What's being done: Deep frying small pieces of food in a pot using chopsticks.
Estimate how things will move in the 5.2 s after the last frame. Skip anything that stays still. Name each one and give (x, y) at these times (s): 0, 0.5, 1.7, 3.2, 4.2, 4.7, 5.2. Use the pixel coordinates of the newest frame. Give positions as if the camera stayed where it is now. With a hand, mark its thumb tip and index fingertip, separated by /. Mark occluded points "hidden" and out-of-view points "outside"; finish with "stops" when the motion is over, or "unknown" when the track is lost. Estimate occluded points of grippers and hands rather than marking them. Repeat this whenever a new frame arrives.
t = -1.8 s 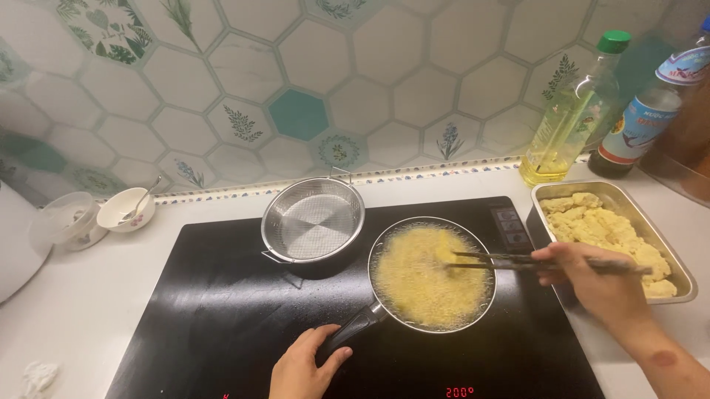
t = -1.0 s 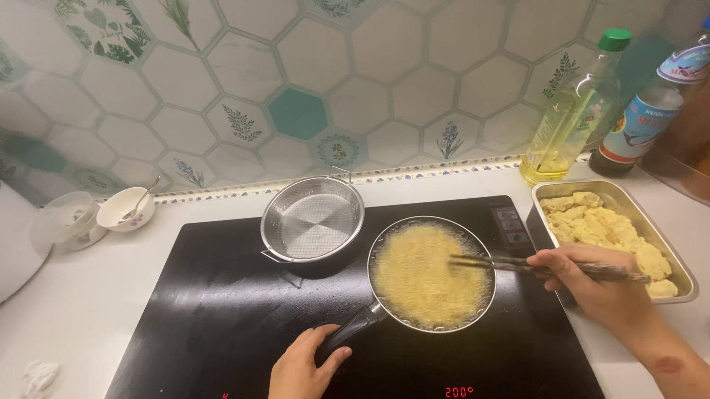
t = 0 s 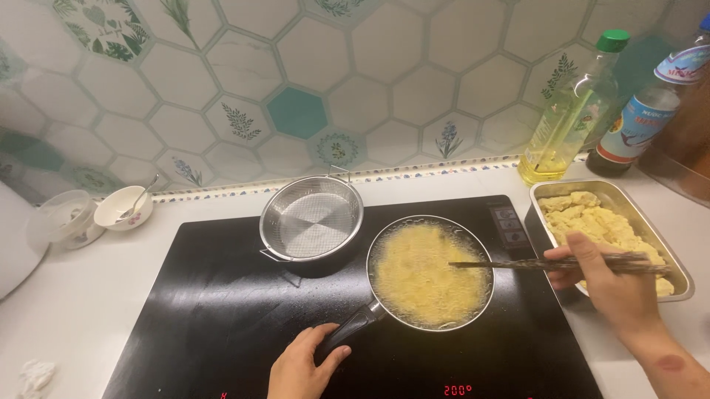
pair of long dark chopsticks: (558, 265) (503, 275) (481, 253) (477, 324) (485, 315) (515, 314) (542, 304)
left hand: (347, 350)/(334, 325) (345, 353)/(333, 325) (335, 361)/(330, 324) (341, 354)/(332, 327) stops
right hand: (575, 236)/(554, 251) (494, 280)/(493, 267) (481, 243)/(476, 245) (465, 327)/(462, 316) (492, 296)/(479, 302) (517, 289)/(506, 304) (541, 276)/(532, 292)

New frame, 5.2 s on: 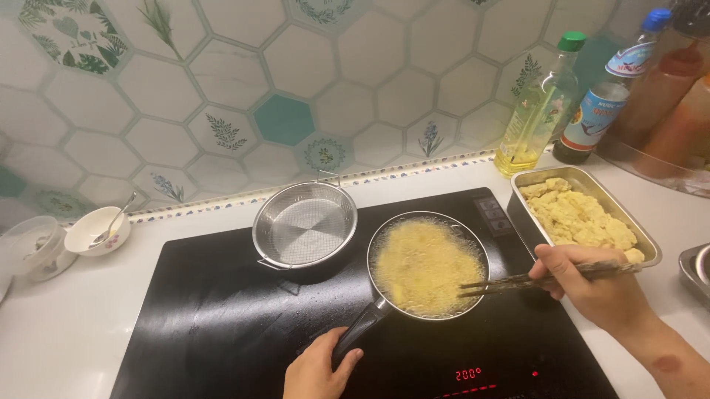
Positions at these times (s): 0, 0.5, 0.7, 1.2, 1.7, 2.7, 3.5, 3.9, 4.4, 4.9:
pair of long dark chopsticks: (547, 279) (520, 295) (528, 286) (523, 282) (515, 262) (516, 253) (485, 253) (469, 251) (452, 250) (476, 250)
right hand: (544, 253)/(536, 270) (512, 278)/(513, 293) (518, 266)/(518, 287) (517, 267)/(514, 282) (516, 251)/(507, 258) (500, 254)/(502, 252) (476, 258)/(470, 253) (462, 256)/(457, 250) (447, 253)/(441, 246) (469, 251)/(464, 249)

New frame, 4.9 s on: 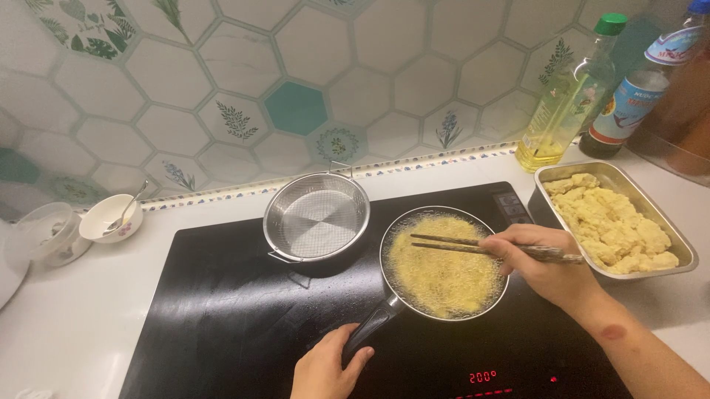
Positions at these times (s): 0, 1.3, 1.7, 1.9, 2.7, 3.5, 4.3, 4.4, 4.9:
pair of long dark chopsticks: (495, 249) (502, 255) (532, 262) (540, 257) (545, 295) (536, 289) (541, 254) (540, 261) (535, 253)
right hand: (488, 251)/(482, 248) (496, 258)/(489, 252) (522, 255)/(521, 259) (532, 255)/(523, 254) (532, 313)/(525, 299) (518, 312)/(518, 288) (538, 247)/(532, 245) (527, 253)/(528, 251) (526, 248)/(525, 245)

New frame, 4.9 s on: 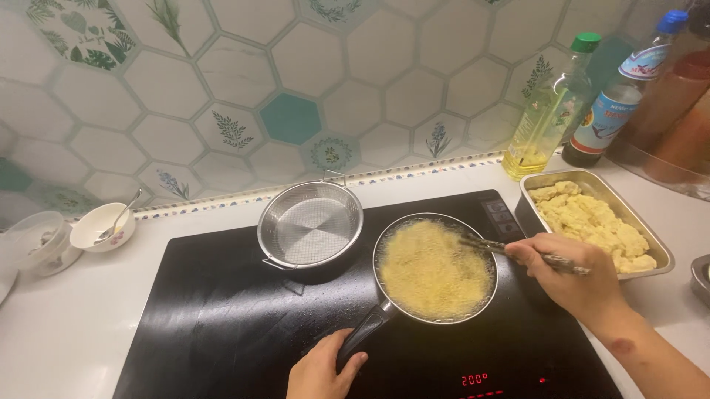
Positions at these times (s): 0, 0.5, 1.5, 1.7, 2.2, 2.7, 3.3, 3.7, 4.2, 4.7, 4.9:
pair of long dark chopsticks: (522, 255) (501, 266) (504, 280) (496, 290) (458, 294) (488, 251) (487, 250) (477, 259) (499, 282) (495, 308) (498, 299)
right hand: (515, 250)/(514, 247) (489, 266)/(490, 260) (492, 284)/(489, 272) (490, 295)/(485, 288) (448, 314)/(444, 299) (505, 230)/(488, 245) (489, 237)/(480, 245) (472, 262)/(470, 258) (488, 286)/(487, 281) (478, 314)/(475, 296) (484, 311)/(478, 295)

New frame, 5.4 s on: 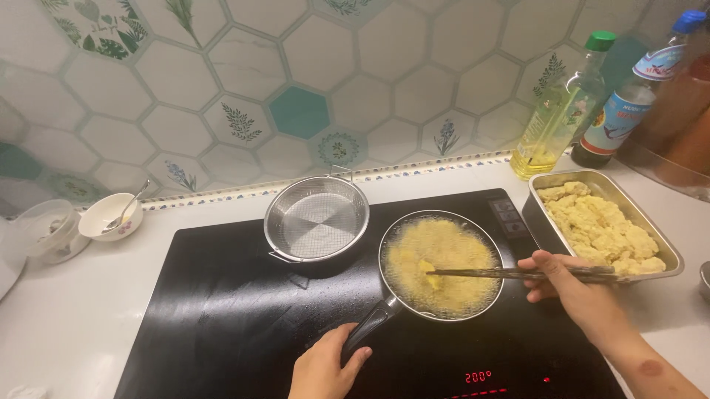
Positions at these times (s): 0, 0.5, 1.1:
pair of long dark chopsticks: (521, 274) (508, 287) (513, 288)
right hand: (544, 255)/(524, 267) (509, 281)/(499, 281) (505, 282)/(500, 283)

